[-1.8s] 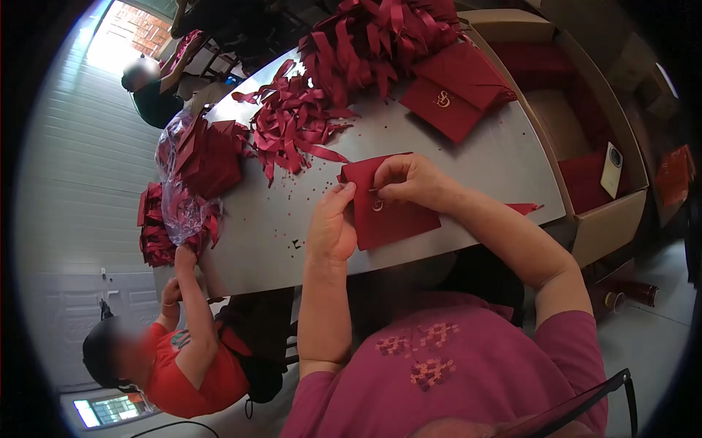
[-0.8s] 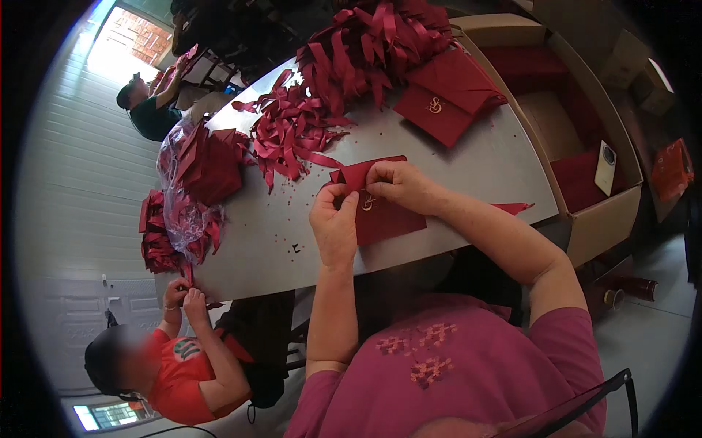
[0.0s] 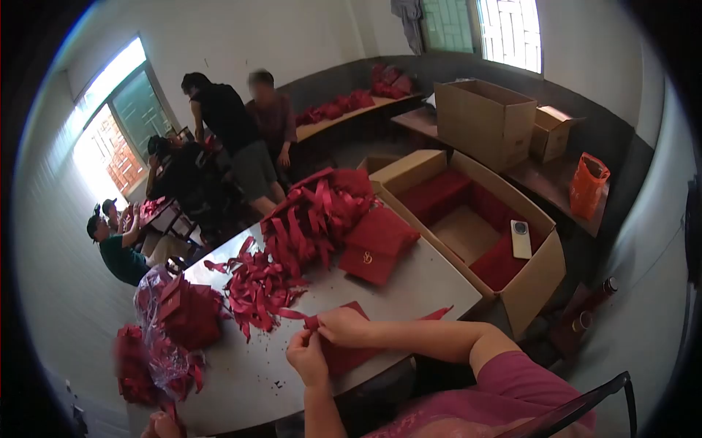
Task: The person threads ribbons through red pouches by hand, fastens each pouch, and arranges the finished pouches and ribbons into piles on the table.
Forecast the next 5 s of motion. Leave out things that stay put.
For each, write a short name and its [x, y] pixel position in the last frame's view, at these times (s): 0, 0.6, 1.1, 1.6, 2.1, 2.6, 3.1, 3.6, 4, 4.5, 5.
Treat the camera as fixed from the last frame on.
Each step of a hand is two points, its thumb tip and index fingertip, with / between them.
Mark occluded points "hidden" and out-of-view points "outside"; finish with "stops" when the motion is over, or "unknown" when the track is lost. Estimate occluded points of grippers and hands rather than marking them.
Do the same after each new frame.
red paper pouch with gold logo: [347, 342] [345, 341] [346, 337] [334, 333] [331, 332] [325, 331] stops
red satin ribbon: [434, 315] [437, 316] [333, 329] [331, 325] [314, 325] [311, 327] [318, 324] [317, 323] [320, 322] [317, 319] [314, 320]
thin metal threading needle: hidden hidden hidden hidden [342, 290] [337, 309] [332, 328] [328, 344] [328, 344] [327, 343] [320, 347]
left hand: [314, 332]/[313, 331] [316, 340]/[316, 332] [315, 341]/[313, 339] [291, 340]/[288, 342] [284, 337]/[282, 336] [310, 353]/[302, 350] [312, 344]/[308, 340] [312, 347]/[306, 341] [322, 352]/[314, 335] [317, 346]/[312, 339] [314, 347]/[310, 345]
right hand: [322, 329]/[325, 326] [321, 333]/[326, 332] [328, 342]/[329, 334] [375, 316]/[366, 310] [360, 276]/[353, 271] [337, 342]/[332, 338] [337, 345]/[336, 342] [336, 345]/[335, 341] [335, 344]/[335, 340] [335, 343]/[334, 340] [326, 344]/[329, 342]

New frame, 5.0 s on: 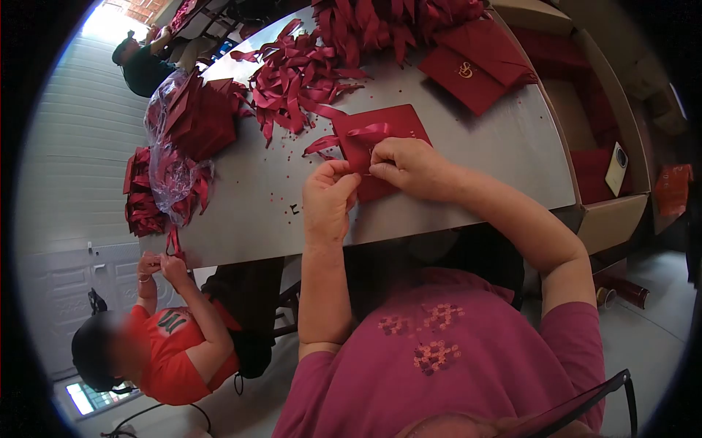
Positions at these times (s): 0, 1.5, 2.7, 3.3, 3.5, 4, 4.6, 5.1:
red paper pouch with gold logo: [381, 148] [376, 137] [373, 138] [373, 144] [372, 144] [366, 148] [363, 147] [360, 148]
red satin ribbon: [366, 131] [358, 136] [353, 139] [385, 145] [385, 147] [368, 141] [360, 144] [353, 129]
left hand: [356, 171]/[351, 167] [351, 170]/[350, 168] [356, 179]/[356, 171] [354, 180]/[359, 178] [354, 184]/[358, 179] [354, 182]/[355, 181] [315, 192]/[312, 191] [317, 167]/[314, 166]
right hand: [375, 172]/[380, 169] [356, 160]/[368, 160] [363, 164]/[371, 163] [400, 108]/[402, 107] [397, 126]/[402, 121] [367, 121]/[375, 118] [370, 112]/[360, 100] [370, 126]/[347, 105]

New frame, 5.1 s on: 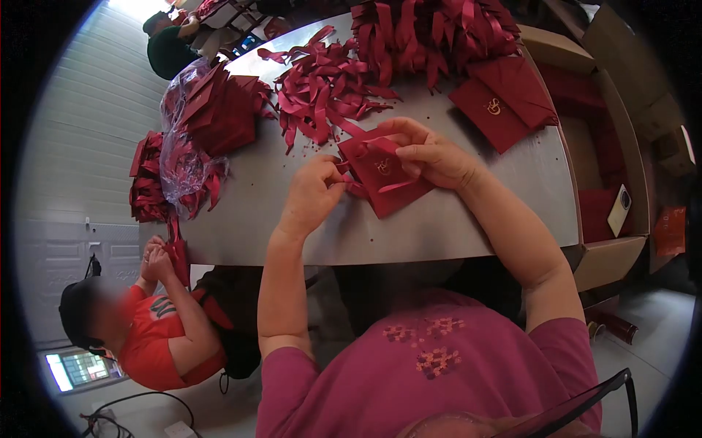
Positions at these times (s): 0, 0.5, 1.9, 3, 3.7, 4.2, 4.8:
red paper pouch with gold logo: [386, 171] [386, 174] [383, 175] outside outside outside outside
red satin ribbon: [382, 151] [382, 155] [358, 188] outside [399, 3] [410, 8] hidden
red paper pouch with gold logo: [502, 103] [502, 103] [502, 103] [502, 103] [502, 103] [502, 103] [449, 134]
left hand: [341, 183]/[338, 182] [348, 188]/[349, 184] [333, 161]/[327, 154] [312, 105]/[316, 106] [337, 112]/[336, 114] [338, 113]/[338, 116] [392, 122]/[400, 120]
right hand: [401, 152]/[380, 127] [402, 162]/[378, 134] [396, 131]/[383, 142] outside outside [468, 12]/[485, 10] [459, 133]/[482, 101]

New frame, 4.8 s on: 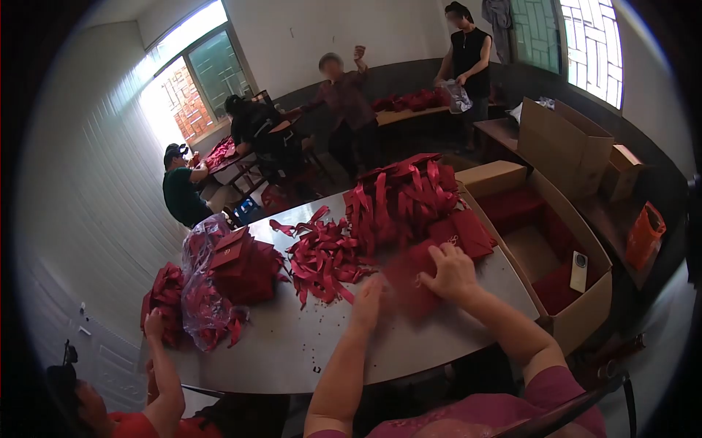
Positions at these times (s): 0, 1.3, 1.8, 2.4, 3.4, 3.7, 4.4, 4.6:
red paper pouch with gold logo: [417, 279] [397, 305] [395, 310] [402, 312] [423, 313] [408, 299] [406, 294] [407, 292]
red satin ribbon: [344, 293] [344, 293] [344, 293] [344, 293] [303, 296] [402, 262] [423, 298] [429, 294]
left hand: [379, 280]/[384, 278] [387, 295]/[373, 291] [374, 290]/[371, 292] [385, 296]/[386, 294] [402, 303]/[402, 298] [390, 290]/[391, 285] stops
right hand: [423, 277]/[434, 252] [400, 305]/[411, 281] [397, 313]/[411, 284] [408, 309]/[419, 283] [325, 301]/[324, 296] [422, 208]/[413, 202] [403, 284]/[401, 281] [404, 283]/[401, 281]

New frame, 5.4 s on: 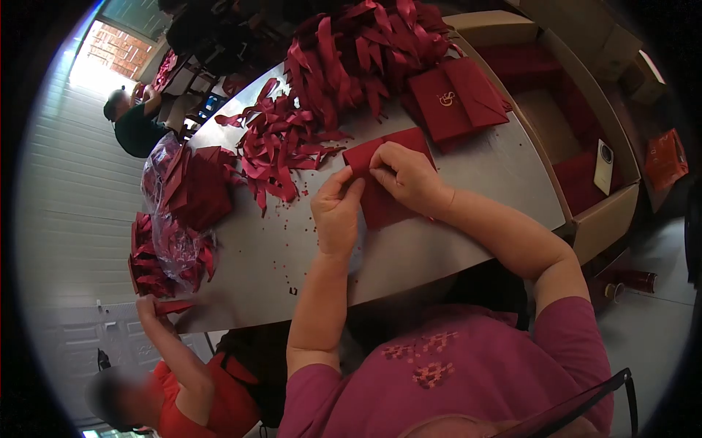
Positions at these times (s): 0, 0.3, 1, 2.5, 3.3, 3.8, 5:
red paper pouch with gold logo: [393, 180] [395, 187] [402, 193] [397, 203] [399, 200] stops
red satin ribbon: [428, 215] hidden hidden [455, 122] [416, 111] [414, 152] [368, 175]
left hand: [361, 180]/[358, 164] [367, 182]/[363, 168] [364, 182]/[364, 169] [363, 187]/[362, 191] [365, 185]/[365, 190] [353, 189]/[352, 189] [360, 210]/[356, 205]
right hand: [378, 171]/[379, 164] [377, 171]/[382, 166] [379, 175]/[383, 172] [513, 101]/[519, 107] [506, 45]/[503, 31] [380, 198]/[376, 188] [380, 189]/[376, 185]

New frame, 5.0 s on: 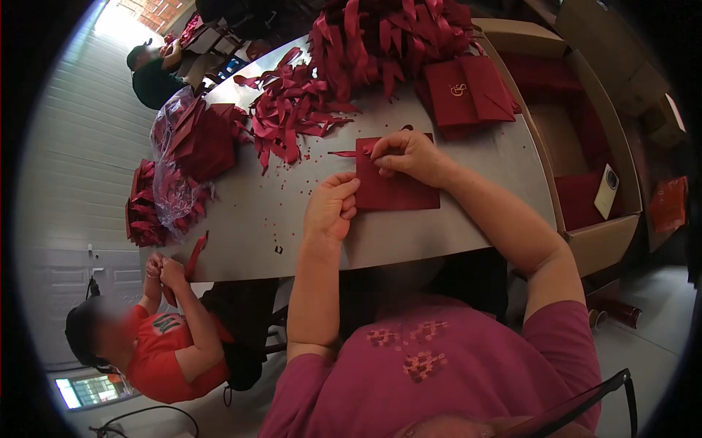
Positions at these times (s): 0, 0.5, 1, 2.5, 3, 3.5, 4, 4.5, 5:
red paper pouch with gold logo: [397, 173] [397, 176] [399, 175] [377, 149] [382, 160] [370, 176] stops
red satin ribbon: [371, 150] [371, 148] [385, 142] [371, 136] [390, 149] [363, 159] [359, 157] [358, 153] [335, 182]
left hand: [356, 179]/[353, 174] [366, 190]/[359, 173] [364, 181]/[362, 177] [365, 185]/[371, 172] [366, 194]/[371, 192] [336, 208]/[339, 205] [316, 182]/[315, 182] [320, 175]/[319, 172] [286, 194]/[286, 191]
right hand: [379, 162]/[375, 158] [380, 166]/[376, 164] [384, 187]/[380, 181] [394, 141]/[396, 138] [399, 145]/[397, 133] [384, 146]/[371, 135] [375, 158]/[360, 145] [382, 146]/[369, 137] [379, 165]/[369, 152]

